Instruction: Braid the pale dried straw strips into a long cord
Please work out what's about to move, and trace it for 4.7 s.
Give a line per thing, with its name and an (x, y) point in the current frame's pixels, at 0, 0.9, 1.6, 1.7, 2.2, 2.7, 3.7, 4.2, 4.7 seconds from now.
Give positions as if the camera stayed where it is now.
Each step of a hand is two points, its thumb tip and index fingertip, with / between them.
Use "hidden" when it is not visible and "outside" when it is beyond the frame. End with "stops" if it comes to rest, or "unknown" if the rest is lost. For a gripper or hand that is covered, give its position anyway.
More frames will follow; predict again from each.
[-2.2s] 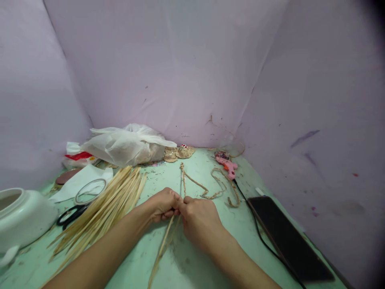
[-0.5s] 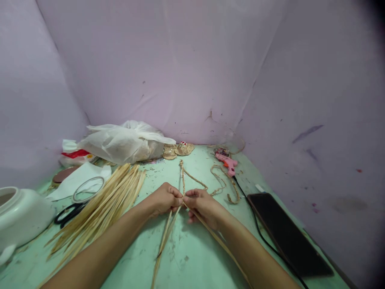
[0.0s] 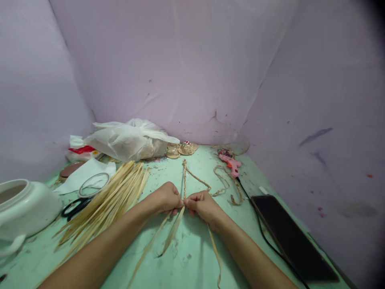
braided straw cord with loose ends: (185, 193) (184, 190) (185, 192) (185, 192) (186, 196) (185, 198) (183, 196) (182, 197) (182, 185)
right hand: (185, 202)/(191, 214) (186, 204)/(185, 205) (186, 201)/(188, 212) (186, 203)/(187, 213) (191, 207)/(194, 216) (181, 234)/(178, 226) (180, 208)/(182, 215) (182, 208)/(182, 213) (183, 209)/(182, 209)

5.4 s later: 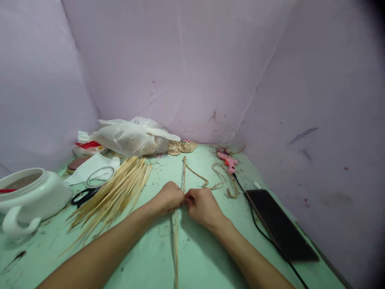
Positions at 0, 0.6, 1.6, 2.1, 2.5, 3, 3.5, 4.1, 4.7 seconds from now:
left hand: (182, 203)/(182, 204) (184, 201)/(182, 203) (182, 200)/(181, 199) (181, 202)/(178, 198) (183, 197)/(175, 195) (183, 199)/(176, 197) stops
right hand: (190, 201)/(186, 204) (187, 223)/(182, 223) (180, 207)/(182, 217) (180, 204)/(188, 220) (199, 190)/(195, 198) (180, 203)/(186, 215) (185, 207)/(187, 214) (195, 209)/(202, 226) (184, 206)/(186, 214)

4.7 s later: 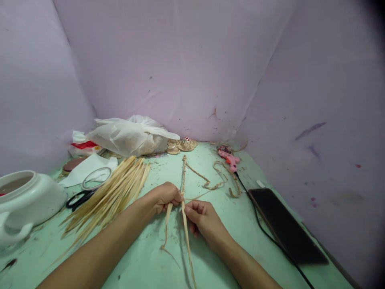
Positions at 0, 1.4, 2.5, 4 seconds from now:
left hand: (180, 202)/(178, 199) (182, 201)/(179, 203) (186, 209)/(181, 211) (179, 206)/(178, 208)
right hand: (184, 208)/(186, 216) (184, 199)/(185, 204) (184, 200)/(185, 204) (184, 205)/(186, 210)

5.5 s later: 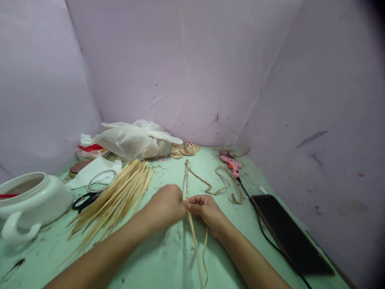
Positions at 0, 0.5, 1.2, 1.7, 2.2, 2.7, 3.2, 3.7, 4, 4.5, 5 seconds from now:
single pale straw strip: hidden hidden hidden hidden hidden hidden hidden hidden (146, 205) (170, 187) (157, 223)
right hand: (185, 208)/(185, 207) (189, 209)/(188, 213) (192, 221)/(189, 222) (193, 197)/(192, 206) (185, 215)/(187, 220) (190, 216)/(185, 215) (183, 209)/(186, 216) stops

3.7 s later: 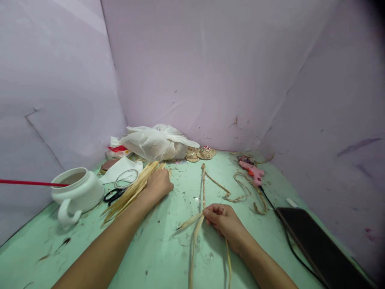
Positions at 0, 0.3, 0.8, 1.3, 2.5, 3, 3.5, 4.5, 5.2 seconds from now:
single pale straw strip: hidden (166, 203) (187, 188) (178, 222) (178, 230) (195, 205) (193, 246) (169, 232) (189, 253)
left hand: (166, 183)/(165, 182) (179, 189)/(178, 191) (182, 194)/(184, 192) (198, 211)/(195, 211) (203, 206)/(198, 213) (191, 204)/(191, 208) (205, 210)/(201, 217) (197, 210)/(196, 212) (202, 214)/(199, 217)

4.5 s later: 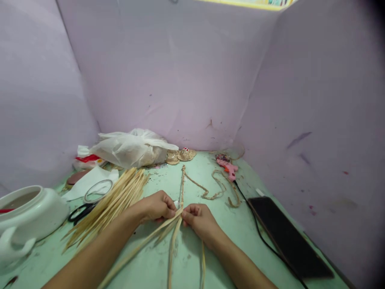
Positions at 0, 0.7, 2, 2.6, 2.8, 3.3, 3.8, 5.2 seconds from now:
single pale straw strip: (143, 243) (165, 262) (202, 272) (214, 267) (217, 267) hidden hidden hidden
left hand: (173, 214)/(172, 217) (178, 217)/(176, 222) (185, 221)/(183, 221) (178, 222)/(181, 218) (180, 218)/(178, 220) (182, 218)/(181, 220) (182, 222)/(182, 224) (174, 222)/(172, 229)
right hand: (181, 213)/(183, 220) (181, 214)/(183, 220) (184, 214)/(186, 217) (181, 215)/(184, 220) (183, 216)/(186, 220) (186, 216)/(185, 218) (191, 222)/(190, 227) (183, 220)/(182, 224)

